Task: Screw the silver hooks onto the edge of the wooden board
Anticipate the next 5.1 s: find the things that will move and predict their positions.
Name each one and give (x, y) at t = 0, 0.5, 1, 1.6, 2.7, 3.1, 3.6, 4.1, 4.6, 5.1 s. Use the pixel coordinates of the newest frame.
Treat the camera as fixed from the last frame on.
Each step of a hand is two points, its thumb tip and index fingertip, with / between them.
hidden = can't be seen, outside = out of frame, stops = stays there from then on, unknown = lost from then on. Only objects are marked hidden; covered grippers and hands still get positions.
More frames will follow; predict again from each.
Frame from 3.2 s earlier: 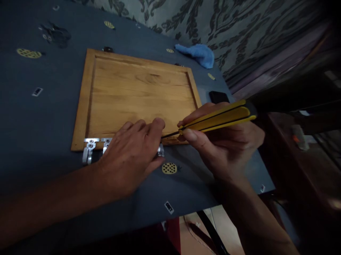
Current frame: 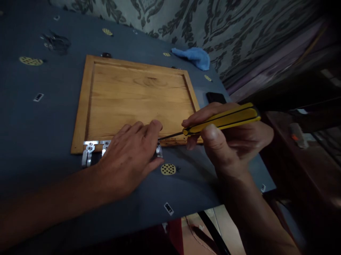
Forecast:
yellow and black screwdriver: (216, 123) (209, 124) (256, 120) (223, 125) (207, 112) (202, 114) (214, 126) (214, 127) (211, 119) (213, 133)
right hand: (201, 126)/(193, 131) (190, 131)/(184, 132) (229, 121)/(215, 121) (202, 130)/(192, 128) (186, 126)/(191, 107) (181, 127)/(192, 112) (202, 142)/(204, 115) (202, 133)/(207, 118) (199, 120)/(210, 115) (189, 139)/(195, 126)

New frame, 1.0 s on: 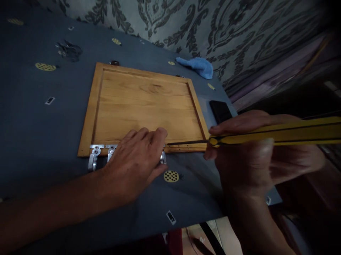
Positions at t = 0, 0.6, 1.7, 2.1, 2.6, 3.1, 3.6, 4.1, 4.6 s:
yellow and black screwdriver: (261, 136) (228, 138) (213, 125) (208, 127) (220, 139) (220, 140) (216, 131) (219, 145) (216, 144)
right hand: (234, 135)/(220, 133) (208, 142)/(198, 138) (192, 137)/(197, 119) (188, 138)/(199, 124) (208, 153)/(211, 127) (208, 145)/(213, 130) (205, 132)/(215, 127) (195, 149)/(201, 138) (200, 154)/(197, 134)

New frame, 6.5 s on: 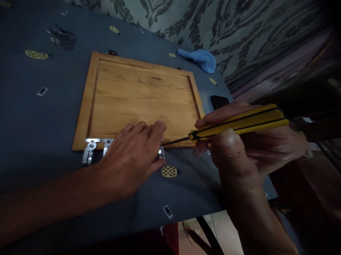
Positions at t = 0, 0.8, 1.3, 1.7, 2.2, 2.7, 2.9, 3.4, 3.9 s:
yellow and black screwdriver: (231, 125) (225, 127) (225, 135) (221, 130) (220, 133) (206, 130) (206, 122) (213, 124) (216, 130)
right hand: (210, 130)/(204, 132) (199, 129)/(203, 125) (198, 142)/(205, 128) (203, 142)/(204, 120) (193, 141)/(206, 124) (175, 144)/(193, 122) (194, 134)/(194, 97) (203, 134)/(198, 104) (205, 142)/(203, 116)

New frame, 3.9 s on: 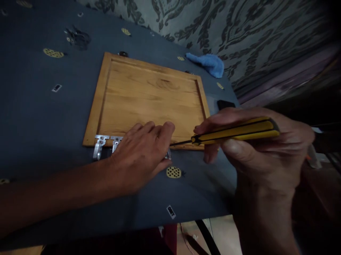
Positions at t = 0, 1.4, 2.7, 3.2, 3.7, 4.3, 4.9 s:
yellow and black screwdriver: (230, 133) (225, 131) (237, 124) (231, 132) (229, 136) (222, 139) (226, 140)
right hand: (217, 143)/(217, 118) (199, 139)/(215, 112) (219, 117)/(216, 119) (202, 131)/(210, 127) (202, 144)/(206, 132) (185, 144)/(199, 142) (197, 150)/(206, 141)

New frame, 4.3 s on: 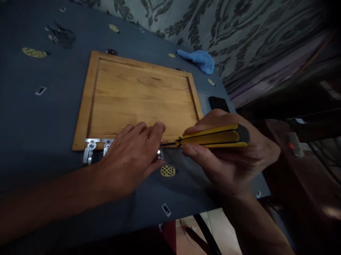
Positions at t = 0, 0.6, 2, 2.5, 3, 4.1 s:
yellow and black screwdriver: (209, 138) (213, 138) hidden (218, 132) (218, 142) (260, 139)
right hand: (175, 143)/(187, 142) (186, 149)/(193, 141) unknown

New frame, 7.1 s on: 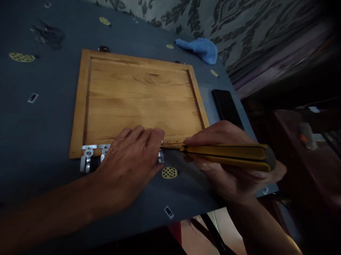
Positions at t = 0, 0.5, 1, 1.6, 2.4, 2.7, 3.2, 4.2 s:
yellow and black screwdriver: (222, 154) (221, 151) (222, 153) (218, 148) (206, 130) (205, 137) (205, 138) hidden
left hand: (157, 160)/(160, 146) (156, 160)/(161, 146) (155, 160)/(160, 146) (227, 158)/(234, 130) (222, 148)/(232, 135) (220, 153)/(218, 142) (222, 147)/(210, 139) unknown
right hand: (188, 154)/(180, 143) (182, 152)/(178, 143) (186, 153)/(182, 143) (183, 156)/(185, 156) (160, 176)/(154, 143) (162, 171)/(155, 143) (157, 168)/(155, 149) (160, 170)/(159, 146)

